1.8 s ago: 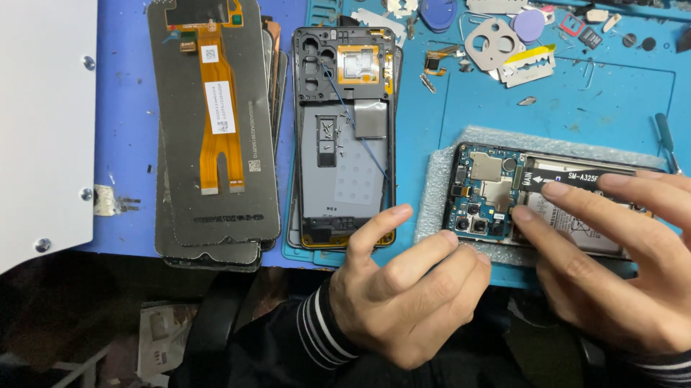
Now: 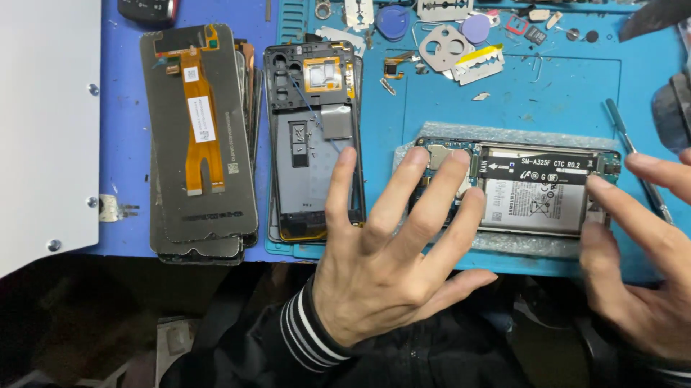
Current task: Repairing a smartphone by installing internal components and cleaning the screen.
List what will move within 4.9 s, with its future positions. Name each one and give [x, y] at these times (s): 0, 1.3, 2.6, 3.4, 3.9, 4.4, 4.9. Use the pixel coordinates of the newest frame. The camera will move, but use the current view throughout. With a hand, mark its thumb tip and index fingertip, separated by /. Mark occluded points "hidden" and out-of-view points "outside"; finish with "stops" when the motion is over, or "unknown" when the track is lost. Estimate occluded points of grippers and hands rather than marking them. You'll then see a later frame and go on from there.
black Samsung smartphone: [516, 190] [516, 190] [622, 88] [586, 166] [519, 198] [543, 190] [545, 190]
left hand: [496, 266]/[479, 191] [518, 201]/[568, 140] unknown
right hand: [606, 234]/[602, 187] [565, 246]/[576, 153] [672, 117]/outside outside/[601, 140] [640, 267]/[582, 247] outside outside

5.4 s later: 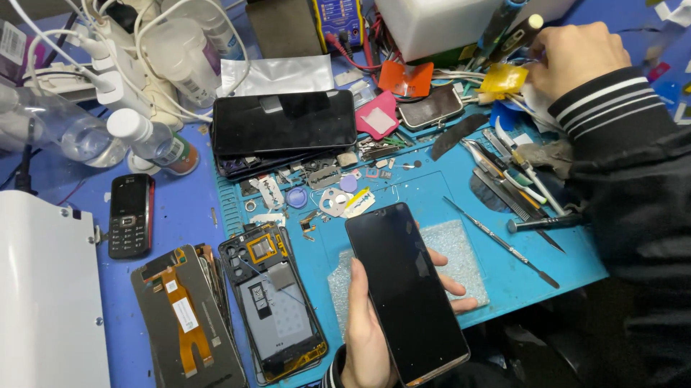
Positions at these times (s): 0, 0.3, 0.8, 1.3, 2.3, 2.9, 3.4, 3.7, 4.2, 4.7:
black Samsung smartphone: [407, 293] [409, 297] [402, 292] [381, 286] [377, 289] [378, 287] [376, 283] [384, 288] [374, 293] [365, 300]
small white cleaning cloth: hidden [531, 84] [579, 147] [435, 254] [435, 254] [474, 240] [368, 309] [369, 299] [366, 345] [438, 247]
left hand: [353, 265]/[416, 230] [354, 265]/[426, 238] [346, 258]/[433, 258] [323, 263]/[391, 226] [318, 263]/[386, 231] [320, 260]/[405, 254] [320, 262]/[378, 236] [323, 269]/[375, 234] [314, 268]/[391, 257] [331, 280]/[384, 237]
right hand: [539, 64]/[540, 49] [536, 70]/[540, 57] [600, 122]/[592, 98] [486, 231]/[475, 190] [468, 265]/[467, 250] [507, 222]/[502, 209] [410, 387]/[385, 310] outside/[375, 285] outside/[369, 324] [494, 236]/[440, 210]

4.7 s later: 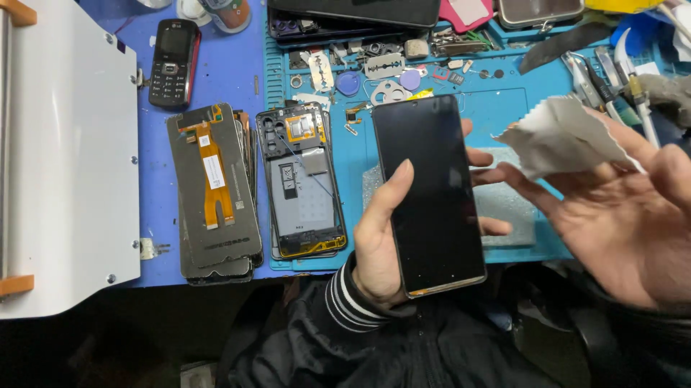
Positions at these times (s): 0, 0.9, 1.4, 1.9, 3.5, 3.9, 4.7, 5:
black Samsung smartphone: [430, 196] [273, 271] [157, 278] [186, 263] [204, 296] [373, 256] [448, 200] [436, 197]
small white cleaning cloth: [564, 138] [287, 183] [139, 180] [152, 155] [153, 213] [446, 197] [468, 197] [441, 164]
clear plastic spray bottle: outside outside outside [390, 71] outside stops
left hand: [399, 164]/[471, 134] [231, 268]/[331, 186] [86, 301]/[207, 175] [111, 262]/[216, 144] [131, 306]/[263, 177] [341, 235]/[437, 175] [393, 164]/[435, 128] [381, 169]/[418, 131]
right hand: [631, 150]/[551, 118] outside outside unknown

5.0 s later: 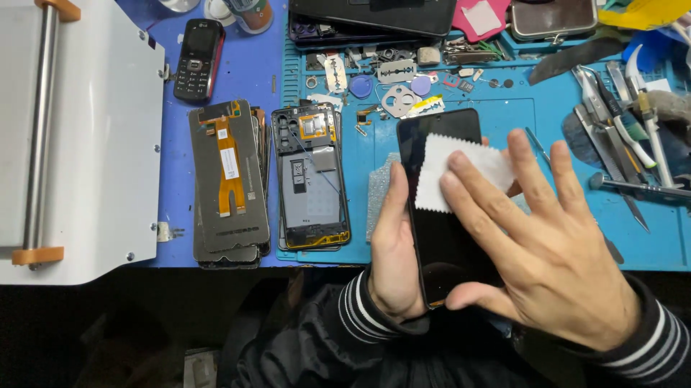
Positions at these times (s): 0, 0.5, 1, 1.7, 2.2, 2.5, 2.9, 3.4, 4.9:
black Samsung smartphone: [450, 207] [430, 212] [441, 215] [422, 216] [416, 215] [394, 205] [373, 183] [404, 205] [393, 207]
small white cleaning cloth: [459, 175] [444, 214] [412, 153] [435, 138] [393, 171] [379, 234] [382, 263] [353, 136] [374, 147]
left hand: [397, 175]/[436, 140] [371, 169]/[458, 133] [382, 194]/[426, 163] [357, 179]/[409, 148] [357, 186]/[400, 157] [335, 169]/[410, 140] [310, 143]/[384, 98] [346, 174]/[396, 148] [326, 170]/[377, 131]
right hand: [442, 303]/[448, 179] [454, 326]/[440, 216] [404, 292]/[402, 155] [417, 257]/[426, 132] [391, 307]/[381, 179] [397, 340]/[363, 224] [427, 387]/[375, 270] [374, 256]/[347, 128] [389, 266]/[371, 134]

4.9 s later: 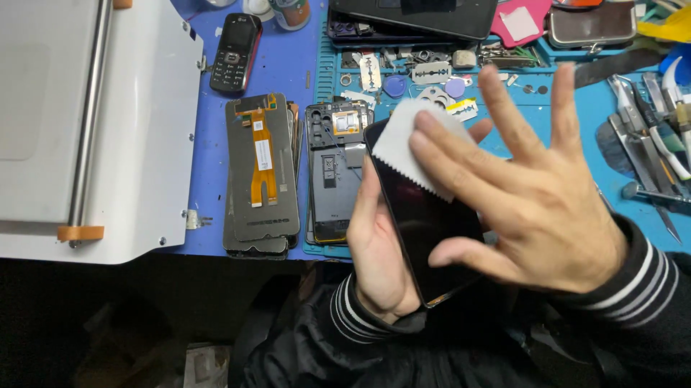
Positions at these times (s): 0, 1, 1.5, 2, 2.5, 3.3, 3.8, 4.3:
black Samsung smartphone: [430, 207] [409, 173] [394, 183] [386, 174] [394, 177] [401, 181] [395, 183] [432, 199]
small white cleaning cloth: [421, 145] [414, 238] [429, 185] [433, 203] [431, 258] [452, 212] [459, 216] [428, 155]
left hand: [366, 166]/[419, 131] [339, 138]/[424, 94] [328, 144]/[398, 90] [311, 151]/[361, 89] [316, 153]/[368, 95] [331, 152]/[400, 111] [318, 155]/[394, 110] [347, 164]/[426, 112]
right hand: [430, 263]/[415, 133] [454, 342]/[410, 241] [461, 270]/[430, 173] [473, 298]/[439, 197] [452, 291]/[422, 265] [480, 256]/[459, 212] [483, 240]/[457, 216] [448, 302]/[426, 154]

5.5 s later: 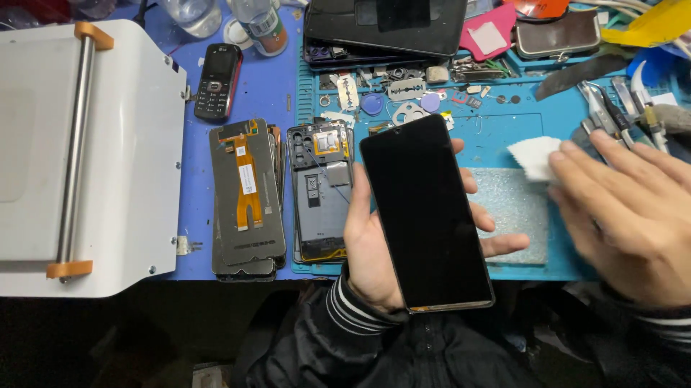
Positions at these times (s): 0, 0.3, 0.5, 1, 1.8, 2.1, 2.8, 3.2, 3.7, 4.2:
black Samsung smartphone: [428, 213] [431, 230] [440, 236] [443, 238] [445, 237] [445, 237] [451, 232] [455, 226] stops
left hand: [358, 160]/[457, 141] [367, 167]/[468, 154] [384, 172]/[478, 163] [385, 172]/[482, 174] [388, 171]/[486, 172] [384, 173]/[489, 176] [391, 169]/[492, 175] [402, 161]/[498, 176] [399, 162]/[475, 157] [400, 161]/[479, 156]
right hand: [566, 191]/[556, 154] [588, 227]/[603, 186] [524, 225]/[507, 225] [501, 226]/[494, 247] [499, 225]/[503, 249] [500, 225]/[497, 245] [505, 219]/[502, 239] [513, 210]/[508, 224] [510, 208]/[508, 225] [511, 207]/[506, 219]

